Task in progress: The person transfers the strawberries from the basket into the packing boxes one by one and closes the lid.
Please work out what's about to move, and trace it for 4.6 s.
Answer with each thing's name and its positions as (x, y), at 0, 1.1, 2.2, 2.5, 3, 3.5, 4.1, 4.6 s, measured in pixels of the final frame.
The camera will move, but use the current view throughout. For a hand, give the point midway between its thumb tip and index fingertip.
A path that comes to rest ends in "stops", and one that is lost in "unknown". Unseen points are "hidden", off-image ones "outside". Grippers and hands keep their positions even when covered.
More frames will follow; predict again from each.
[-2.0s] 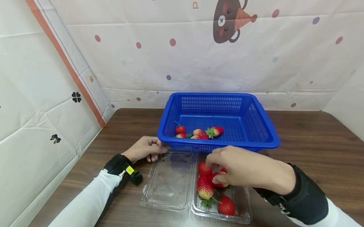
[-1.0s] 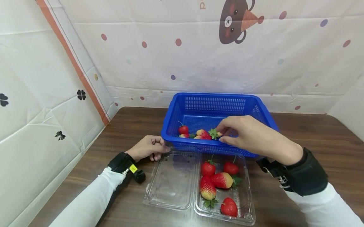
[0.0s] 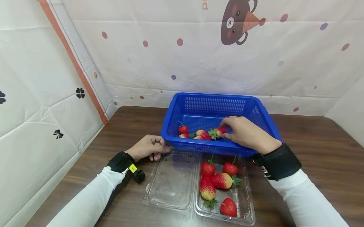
right hand: (223, 134) (218, 134) (217, 138) (218, 138) (220, 141) (220, 141) (218, 137) (218, 133)

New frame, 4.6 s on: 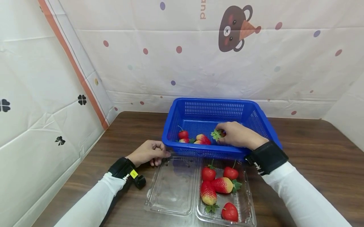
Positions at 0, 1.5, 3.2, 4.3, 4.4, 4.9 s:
red and yellow strawberry with green leaves: (219, 134) (220, 132) (225, 133) (223, 141) (223, 142) (220, 149)
right hand: (217, 137) (217, 137) (222, 137) (220, 145) (220, 146) (218, 153)

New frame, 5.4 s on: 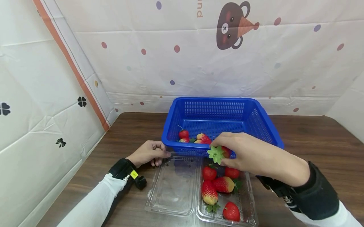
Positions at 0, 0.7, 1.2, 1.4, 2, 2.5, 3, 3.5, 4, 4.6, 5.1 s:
red and yellow strawberry with green leaves: (220, 153) (222, 167) (219, 172) (219, 173) (219, 172) (218, 172) (218, 174) stops
right hand: (217, 159) (220, 173) (217, 178) (217, 179) (218, 178) (218, 178) (218, 178) (217, 179) (213, 174) (209, 163) (211, 151)

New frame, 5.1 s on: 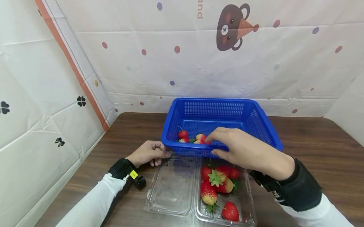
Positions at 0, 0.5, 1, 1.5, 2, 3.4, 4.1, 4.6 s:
right hand: (210, 151) (215, 142) (216, 141) (214, 140) (212, 139) (204, 138) (201, 139) (201, 140)

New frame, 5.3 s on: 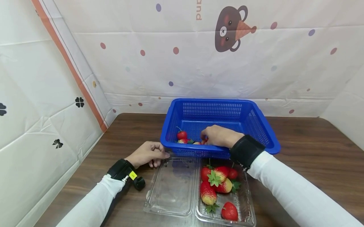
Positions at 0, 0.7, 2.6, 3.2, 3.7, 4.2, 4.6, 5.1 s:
red strawberry with yellow end: (204, 140) (205, 139) (205, 134) (207, 133) (210, 134) (213, 134) (215, 135) (217, 135)
right hand: (203, 144) (204, 144) (202, 135) (206, 135) (208, 136) (211, 138) (213, 137) (215, 139)

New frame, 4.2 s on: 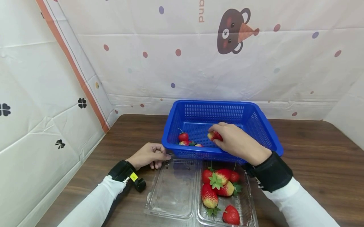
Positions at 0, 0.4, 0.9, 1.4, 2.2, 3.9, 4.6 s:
red strawberry with yellow end: (214, 136) (217, 137) (219, 137) (222, 140) (225, 147) (222, 193) (222, 201)
right hand: (213, 140) (215, 139) (217, 141) (221, 144) (225, 151) (220, 204) (219, 212)

